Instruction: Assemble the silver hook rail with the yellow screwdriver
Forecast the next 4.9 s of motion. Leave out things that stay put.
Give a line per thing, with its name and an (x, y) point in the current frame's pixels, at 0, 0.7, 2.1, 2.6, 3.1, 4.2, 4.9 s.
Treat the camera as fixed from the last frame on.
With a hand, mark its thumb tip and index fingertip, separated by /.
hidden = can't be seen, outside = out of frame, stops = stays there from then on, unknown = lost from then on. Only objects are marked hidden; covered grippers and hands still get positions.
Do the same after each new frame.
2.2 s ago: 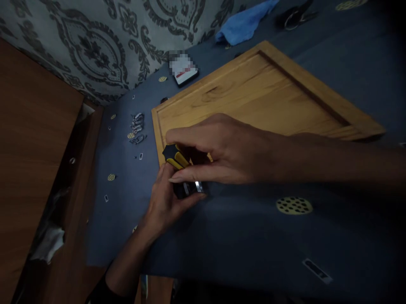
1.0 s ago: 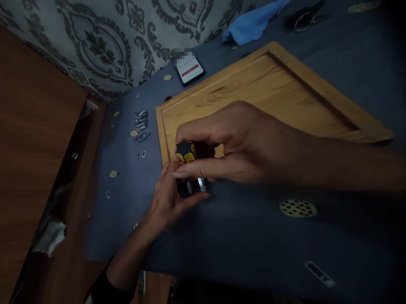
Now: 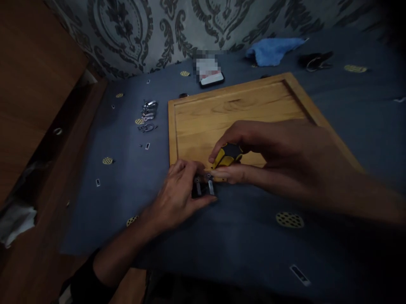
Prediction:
yellow and black screwdriver: (225, 157) (246, 138) (233, 149) (225, 154) (225, 161) (230, 151) (227, 160)
left hand: (212, 194)/(205, 175) (209, 194)/(203, 174) (210, 192)/(202, 169) (212, 192)/(199, 171) (213, 191)/(198, 179) (213, 193)/(200, 171) (212, 192)/(198, 172)
right hand: (208, 166)/(215, 162) (223, 144)/(238, 144) (218, 158)/(235, 161) (215, 168)/(222, 168) (204, 167)/(241, 170) (217, 163)/(241, 167) (222, 172)/(234, 177)

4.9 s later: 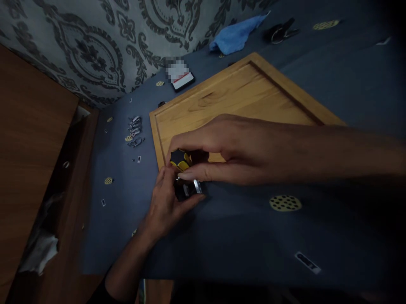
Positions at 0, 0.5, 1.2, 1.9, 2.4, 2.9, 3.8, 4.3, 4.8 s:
yellow and black screwdriver: (181, 161) (183, 160) (184, 163) (181, 158) (184, 145) (184, 150) (179, 171) (179, 158) (183, 151)
right hand: (178, 174)/(192, 176) (170, 175)/(194, 170) (176, 177)/(191, 181) (167, 167)/(184, 165) (165, 153)/(191, 154) (168, 159)/(189, 158) (173, 182)/(193, 185) (166, 165)/(190, 168) (167, 162)/(191, 163)

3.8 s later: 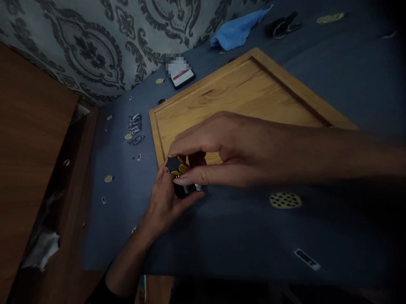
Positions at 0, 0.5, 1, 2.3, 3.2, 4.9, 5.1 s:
yellow and black screwdriver: (178, 167) (178, 155) (182, 147) (180, 163) (177, 163) (166, 160) (163, 156)
left hand: (203, 190)/(185, 172) (203, 188)/(185, 168) (202, 188)/(186, 168) (203, 190)/(184, 178) (170, 175)/(162, 155) (185, 127)/(183, 168) (190, 118)/(186, 169)
right hand: (172, 178)/(192, 181) (165, 161)/(189, 164) (166, 158)/(189, 159) (168, 180)/(193, 174) (170, 177)/(195, 172) (195, 191)/(197, 179) (196, 192)/(195, 177)

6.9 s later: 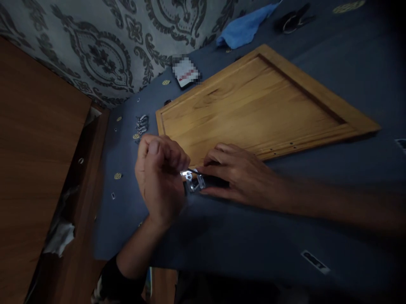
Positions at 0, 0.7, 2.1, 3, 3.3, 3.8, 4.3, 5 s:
yellow and black screwdriver: (174, 165) hidden (171, 168) (177, 154) (172, 154) (166, 155) (159, 155) (170, 164)
left hand: (169, 122)/(164, 164) (169, 89)/(167, 161) (164, 122)/(170, 160) (188, 113)/(186, 135) (175, 114)/(180, 133) (200, 106)/(203, 138) (124, 97)/(168, 135) (169, 131)/(165, 152)

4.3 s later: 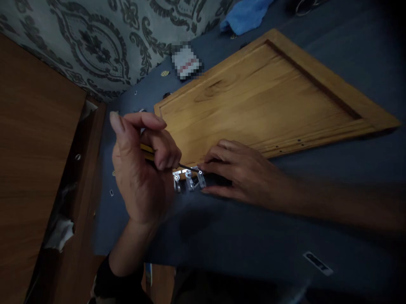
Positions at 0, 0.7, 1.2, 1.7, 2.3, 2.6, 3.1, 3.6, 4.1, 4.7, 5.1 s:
yellow and black screwdriver: (155, 155) (168, 165) (169, 168) (161, 155) (163, 139) (163, 136) (166, 161) (171, 165) (173, 164) (163, 142) hidden
left hand: (113, 87)/(166, 132) (167, 127)/(163, 151) (163, 129)/(170, 147) (184, 127)/(187, 145) (188, 110)/(185, 137) (183, 109)/(187, 135) (138, 111)/(160, 135) (158, 123)/(167, 147) (164, 122)/(173, 147) (189, 120)/(186, 138) (205, 94)/(198, 128)

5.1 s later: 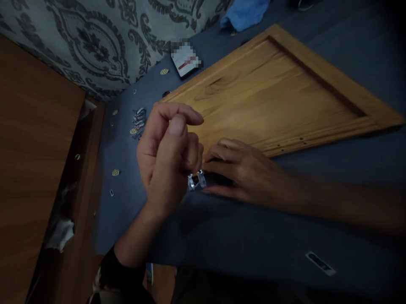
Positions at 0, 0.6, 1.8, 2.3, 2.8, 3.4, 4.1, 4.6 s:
left hand: (206, 91)/(199, 127) (173, 97)/(193, 126) (176, 115)/(186, 130) (182, 106)/(193, 122) (199, 88)/(196, 124) (145, 110)/(166, 137) (166, 114)/(174, 139) (200, 128)/(203, 147)

